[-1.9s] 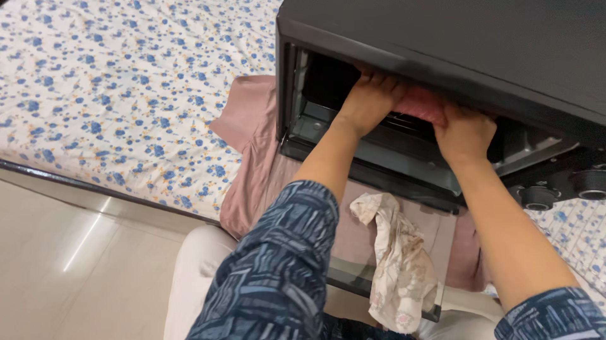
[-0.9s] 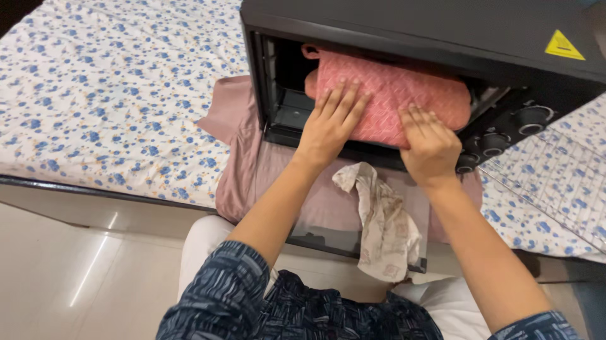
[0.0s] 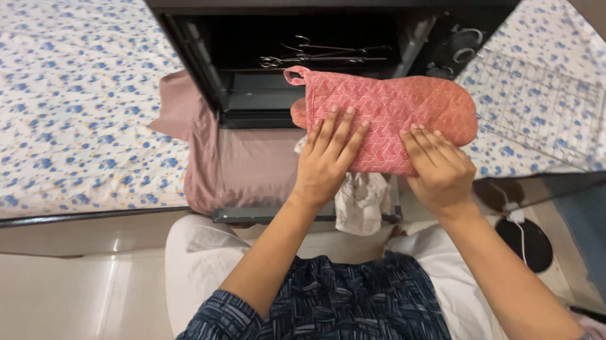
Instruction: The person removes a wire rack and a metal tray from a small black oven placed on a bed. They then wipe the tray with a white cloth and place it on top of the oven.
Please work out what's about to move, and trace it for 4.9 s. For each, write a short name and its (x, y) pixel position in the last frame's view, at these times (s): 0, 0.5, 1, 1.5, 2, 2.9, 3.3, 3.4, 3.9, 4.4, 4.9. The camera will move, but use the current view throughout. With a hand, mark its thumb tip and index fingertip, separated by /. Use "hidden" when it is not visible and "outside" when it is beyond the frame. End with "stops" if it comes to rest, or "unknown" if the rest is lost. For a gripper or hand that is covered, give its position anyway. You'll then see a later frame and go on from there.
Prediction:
pair of pink oven mitts: (386, 119) (476, 140) (500, 129) (498, 111) (491, 117) (499, 110) (506, 101) stops
left hand: (351, 148)/(367, 119) (447, 159)/(474, 135) (472, 139)/(501, 117) (465, 114)/(494, 96) (453, 125)/(479, 112) (456, 129)/(476, 107) (447, 146)/(468, 114) (429, 152)/(444, 114) (341, 124)/(349, 84) (289, 89)/(288, 53) (271, 75)/(268, 56)
right hand: (413, 155)/(405, 129) (502, 185)/(508, 154) (527, 157)/(532, 137) (521, 132)/(525, 113) (491, 148)/(501, 122) (487, 145)/(506, 118) (455, 143)/(477, 114) (435, 142)/(453, 111) (349, 119)/(356, 81) (299, 88)/(295, 54) (305, 65)/(297, 43)

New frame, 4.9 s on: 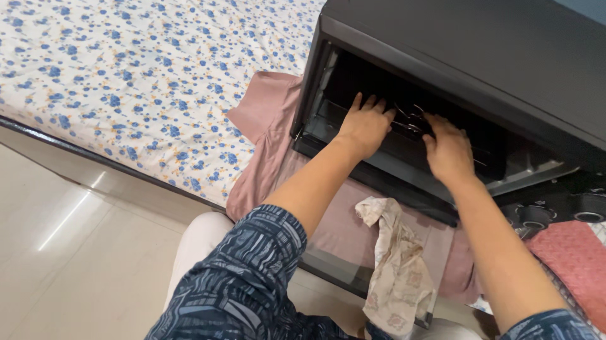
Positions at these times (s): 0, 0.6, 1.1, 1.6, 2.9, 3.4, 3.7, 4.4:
bent wire tray handle: (419, 113) (428, 118) (437, 117) (439, 127) (432, 187) (456, 198) (452, 212) (537, 261)
metal skewer with looped end: (405, 123) (403, 123) (407, 118) (422, 179) (409, 202) (414, 213) (412, 220) (474, 252)
left hand: (387, 128)/(393, 109) (382, 125)/(392, 108) (391, 123)/(396, 90) (409, 130)/(398, 87) (416, 192)/(404, 166) (416, 215)/(418, 197) (416, 211)/(417, 194) (482, 242)/(489, 228)
right hand: (425, 136)/(428, 113) (426, 140)/(431, 123) (455, 127)/(446, 121) (446, 131)/(445, 125) (436, 195)/(437, 189) (457, 205)/(460, 198) (454, 222)/(457, 213) (533, 275)/(537, 265)

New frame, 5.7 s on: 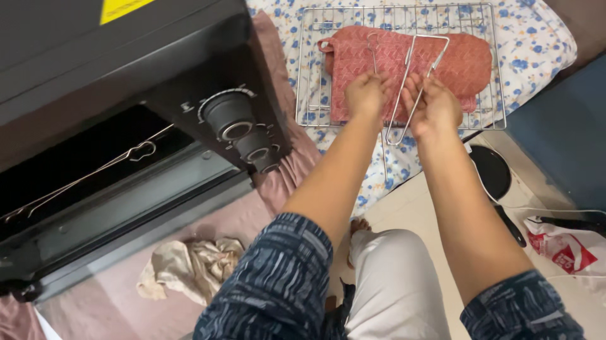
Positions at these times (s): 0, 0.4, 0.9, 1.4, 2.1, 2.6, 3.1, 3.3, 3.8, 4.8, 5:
bent wire tray handle: (417, 83) (413, 76) (418, 63) (421, 63) (393, 93) stops
metal skewer with looped end: (379, 102) (371, 82) (379, 60) (384, 62) (370, 103) stops
metal rod and skewer bunch: (85, 178) (85, 178) (85, 178) (85, 178) (85, 178) (85, 178) (85, 178) (85, 178) (83, 151) (47, 208) (68, 234)
left hand: (376, 76)/(378, 71) (372, 58)/(375, 52) (380, 52)/(379, 53) (388, 59)/(380, 44) (358, 109)/(352, 76) (122, 243)/(71, 202) (91, 186)/(13, 148) (107, 173)/(55, 138) (103, 158)/(86, 142) (54, 194)/(52, 196) (63, 225)/(66, 219)
right hand: (429, 80)/(426, 73) (420, 75)/(425, 70) (411, 68)/(412, 66) (410, 69)/(412, 65) (378, 113)/(397, 83) (166, 226)/(165, 177) (83, 188)/(46, 134) (109, 164)/(102, 119) (132, 137)/(137, 114) (119, 169)/(124, 167) (134, 195)/(139, 192)

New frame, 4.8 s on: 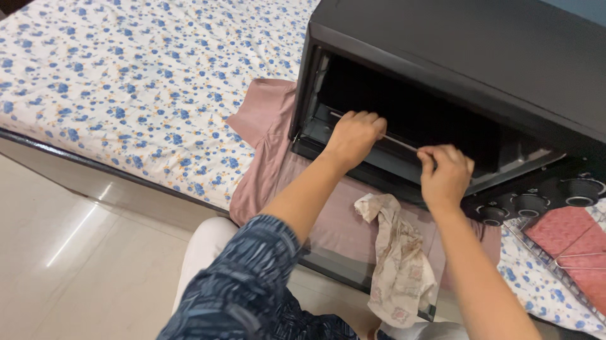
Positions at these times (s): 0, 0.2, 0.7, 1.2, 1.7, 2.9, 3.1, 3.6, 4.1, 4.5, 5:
metal rod and skewer bunch: (400, 143) (405, 164) (436, 207) (510, 277) (550, 337) (573, 268) (561, 259) (561, 249) (567, 247) (563, 239) (552, 241)
left hand: (378, 133)/(378, 134) (373, 152)/(379, 151) (409, 198)/(426, 187) (469, 267)/(494, 258) (513, 311)/(535, 313) (524, 246)/(560, 248) (510, 240)/(546, 239) (503, 234)/(539, 228) (501, 236)/(544, 230) (506, 232)/(534, 223) (508, 237)/(535, 224)
right hand: (421, 152)/(422, 154) (421, 172)/(423, 173) (449, 219)/(447, 215) (521, 293)/(521, 288) outside (581, 288)/(580, 279) (567, 276)/(565, 269) (569, 264)/(570, 259) (568, 257)/(570, 257) (566, 255)/(569, 249) (553, 244)/(559, 243)

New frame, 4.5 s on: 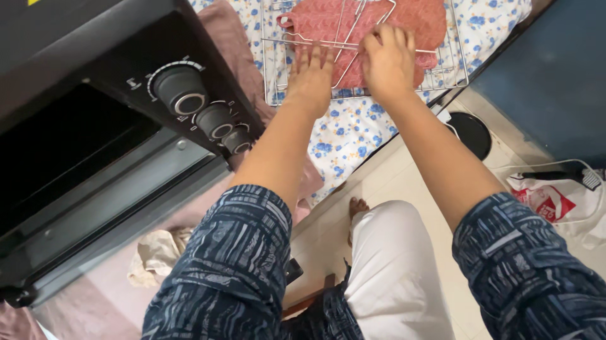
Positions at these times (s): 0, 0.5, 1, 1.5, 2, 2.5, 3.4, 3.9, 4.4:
metal rod and skewer bunch: (348, 45) (341, 60) (347, 65) (347, 67) (355, 68) stops
left hand: (317, 84)/(328, 48) (319, 90)/(325, 51) (322, 94)/(325, 57) (322, 96)/(326, 56) (320, 102)/(318, 59) (183, 198)/(153, 148) (101, 192)/(52, 151) (119, 181)/(72, 139) (98, 182)/(61, 139)
right hand: (367, 55)/(363, 48) (347, 59)/(349, 53) (341, 73)/(341, 60) (336, 81)/(335, 57) (326, 93)/(329, 67) (180, 168)/(169, 152) (101, 189)/(61, 161) (129, 175)/(81, 144) (144, 135)/(113, 116)

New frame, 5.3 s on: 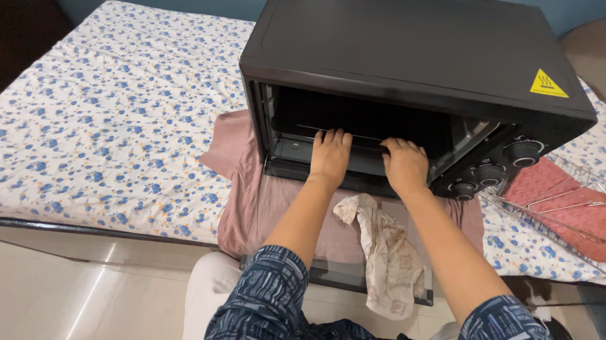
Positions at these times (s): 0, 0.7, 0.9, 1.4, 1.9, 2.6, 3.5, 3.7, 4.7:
black baking tray: (362, 121) (360, 139) (359, 140) (359, 157) (356, 188) (349, 223) (352, 217) (352, 214) (364, 245)
left hand: (341, 152)/(345, 133) (337, 165)/(345, 146) (334, 173)/(343, 152) (335, 195)/(345, 172) (327, 230)/(338, 206) (324, 265)/(332, 243) (326, 276)/(336, 225) (320, 255)/(336, 221) (334, 284)/(342, 259)
right hand: (385, 156)/(384, 145) (384, 183)/(382, 171) (387, 186)/(382, 160) (394, 213)/(376, 185) (386, 244)/(370, 218) (374, 281)/(359, 255) (381, 271)/(366, 252) (381, 271)/(367, 251) (417, 305)/(396, 285)

